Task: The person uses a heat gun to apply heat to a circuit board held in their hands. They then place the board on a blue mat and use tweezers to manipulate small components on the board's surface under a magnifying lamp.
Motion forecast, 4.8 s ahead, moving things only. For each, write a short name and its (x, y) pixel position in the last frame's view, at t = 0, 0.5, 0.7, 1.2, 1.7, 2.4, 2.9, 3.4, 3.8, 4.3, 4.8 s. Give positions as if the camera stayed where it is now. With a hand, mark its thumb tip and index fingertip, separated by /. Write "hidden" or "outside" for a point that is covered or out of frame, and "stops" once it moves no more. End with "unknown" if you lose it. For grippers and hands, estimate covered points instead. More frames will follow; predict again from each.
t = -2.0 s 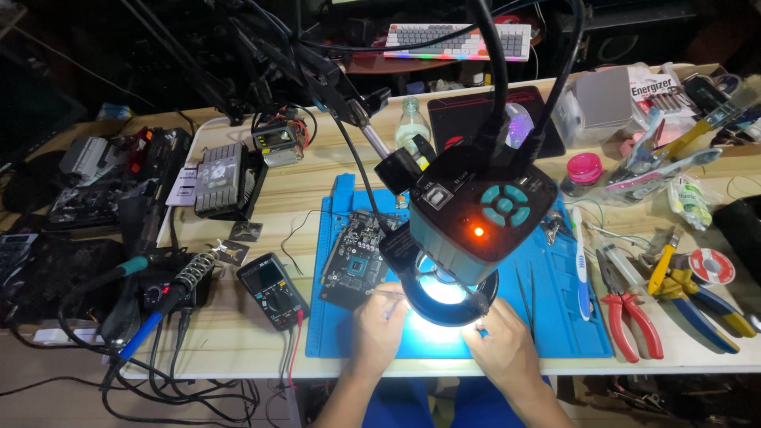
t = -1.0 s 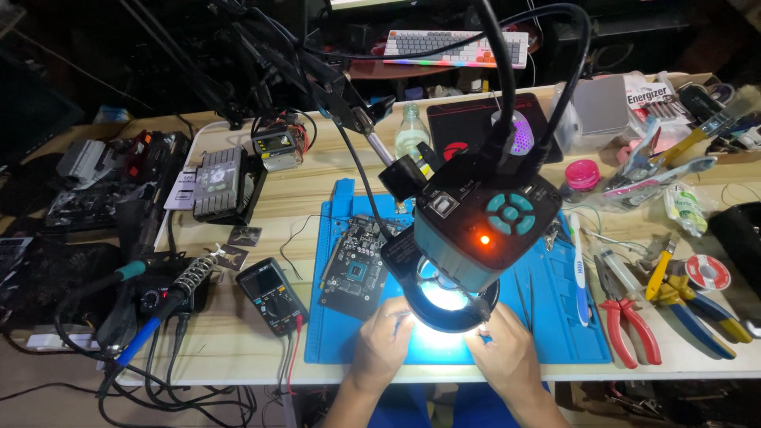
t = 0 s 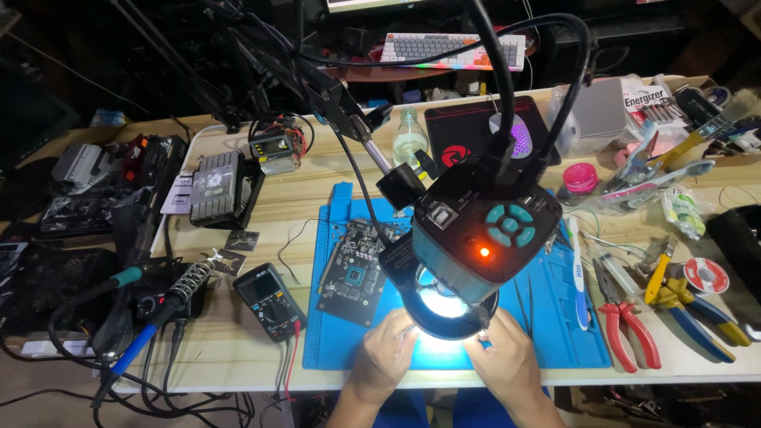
left hand: (411, 326)/(414, 315) (405, 322)/(410, 309) (404, 321)/(405, 308) (404, 317)/(402, 312) stops

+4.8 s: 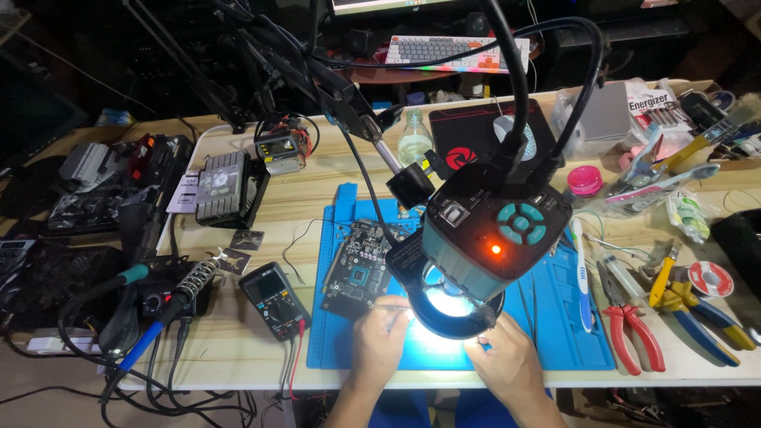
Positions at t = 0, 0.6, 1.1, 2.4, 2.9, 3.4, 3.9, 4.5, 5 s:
left hand: (407, 313)/(406, 308) (409, 319)/(407, 309) (410, 320)/(411, 314) (408, 318)/(409, 311) (407, 319)/(409, 312) (407, 320)/(408, 310) (411, 319)/(417, 312) stops
right hand: (483, 339)/(494, 350) (480, 335)/(488, 337) (479, 336)/(484, 339) (476, 334)/(478, 329) (476, 332)/(474, 318) (480, 329)/(494, 340) stops

